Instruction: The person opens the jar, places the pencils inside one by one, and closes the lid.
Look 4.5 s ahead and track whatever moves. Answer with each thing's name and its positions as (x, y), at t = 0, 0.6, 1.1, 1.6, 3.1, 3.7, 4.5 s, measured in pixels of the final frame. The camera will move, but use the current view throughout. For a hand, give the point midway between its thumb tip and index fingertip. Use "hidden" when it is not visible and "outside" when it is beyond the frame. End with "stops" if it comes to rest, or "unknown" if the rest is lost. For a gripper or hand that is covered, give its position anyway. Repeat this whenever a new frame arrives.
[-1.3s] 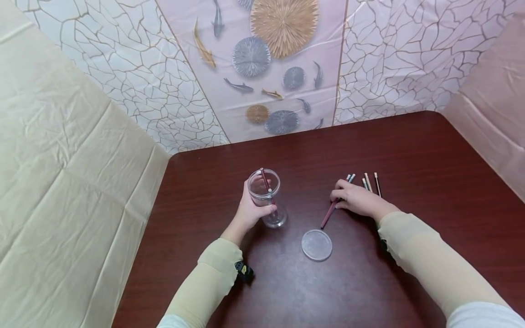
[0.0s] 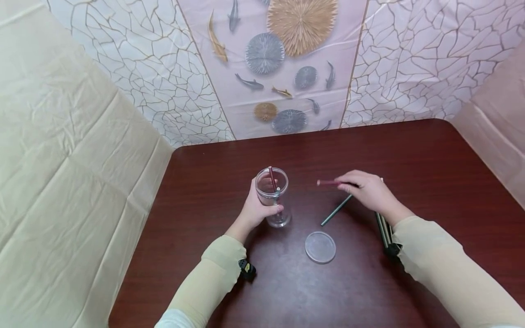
pink pencil: (345, 184) (341, 140) (303, 153) (290, 170) (276, 187) stops
right hand: (342, 184) (337, 138) (302, 151) (294, 161) (334, 181) (339, 209) (333, 194)

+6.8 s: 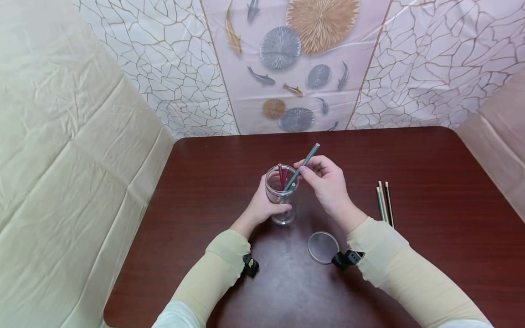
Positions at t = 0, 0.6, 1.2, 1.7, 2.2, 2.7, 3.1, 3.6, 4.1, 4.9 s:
dark green pencil: (297, 174) (296, 176) (278, 185) stops
yellow pencil: (386, 210) (386, 210) (386, 210) (386, 210) (386, 210) (386, 210) (393, 215) (388, 213) (369, 192) (324, 208)
black pencil: (390, 210) (390, 210) (390, 210) (390, 210) (390, 210) (390, 210) (394, 216) (393, 220) stops
right hand: (305, 166) (308, 159) (326, 159) (364, 168) (386, 182) (386, 203) (384, 203) (381, 202) (362, 184) (317, 201)

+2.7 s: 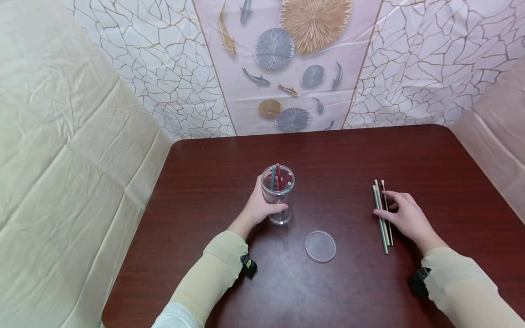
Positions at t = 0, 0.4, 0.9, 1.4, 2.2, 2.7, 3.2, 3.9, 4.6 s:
yellow pencil: (383, 212) (387, 214) (383, 212) (362, 191) (318, 207) (305, 197) (287, 185) (285, 194) (285, 194)
black pencil: (388, 212) (389, 215) (387, 218) (381, 221) stops
right hand: (382, 201) (380, 201) (377, 200) (357, 183) (312, 200) (299, 191) (308, 173) (340, 178) (374, 190)

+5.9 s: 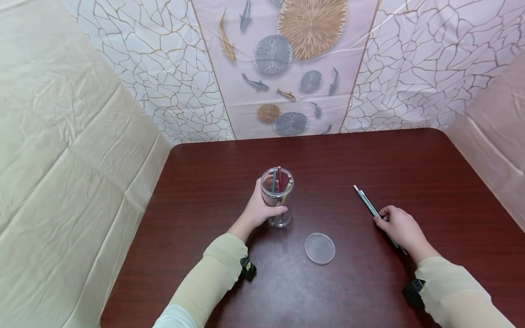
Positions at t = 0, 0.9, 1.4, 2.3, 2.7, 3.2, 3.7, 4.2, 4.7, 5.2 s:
teal green pencil: (378, 217) (365, 194) (330, 184) (306, 187) (309, 180) (304, 176) (297, 174) (290, 180) (287, 184) (285, 187)
right hand: (381, 218) (375, 200) (346, 188) (326, 181) (325, 172) (324, 158) (318, 151) (302, 158) (297, 166) (307, 165)

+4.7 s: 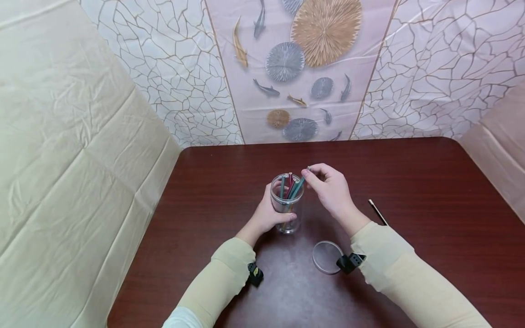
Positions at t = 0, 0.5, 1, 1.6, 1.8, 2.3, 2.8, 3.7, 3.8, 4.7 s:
black pencil: (388, 226) (388, 226) (388, 226) (388, 226) (388, 226) (388, 226) (393, 233) (389, 229) (386, 226) (356, 213)
right hand: (308, 172) (317, 171) (345, 175) (370, 184) (379, 190) (385, 212) (388, 230) (386, 223) (383, 220) (353, 205)

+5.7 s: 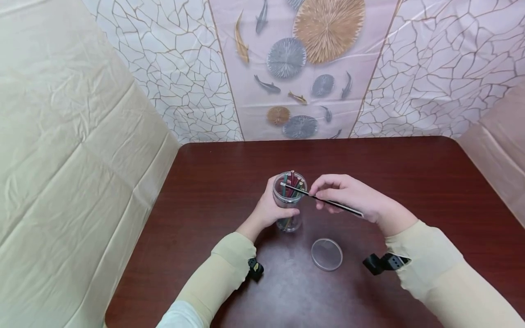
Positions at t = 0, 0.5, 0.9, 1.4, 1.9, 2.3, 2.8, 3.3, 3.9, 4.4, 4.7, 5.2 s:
black pencil: (322, 200) (313, 185) (308, 184) (300, 189) (287, 188) stops
clear round jar lid: (326, 254) (326, 254) (326, 254) (326, 254) (326, 254) (326, 254) (326, 254) (326, 254) (328, 252) (331, 238) (336, 216) (320, 191)
right hand: (318, 196) (311, 187) (311, 184) (307, 187) (310, 190) (324, 187) (318, 224) (326, 242) (329, 251) (333, 239) (337, 217) (319, 191)

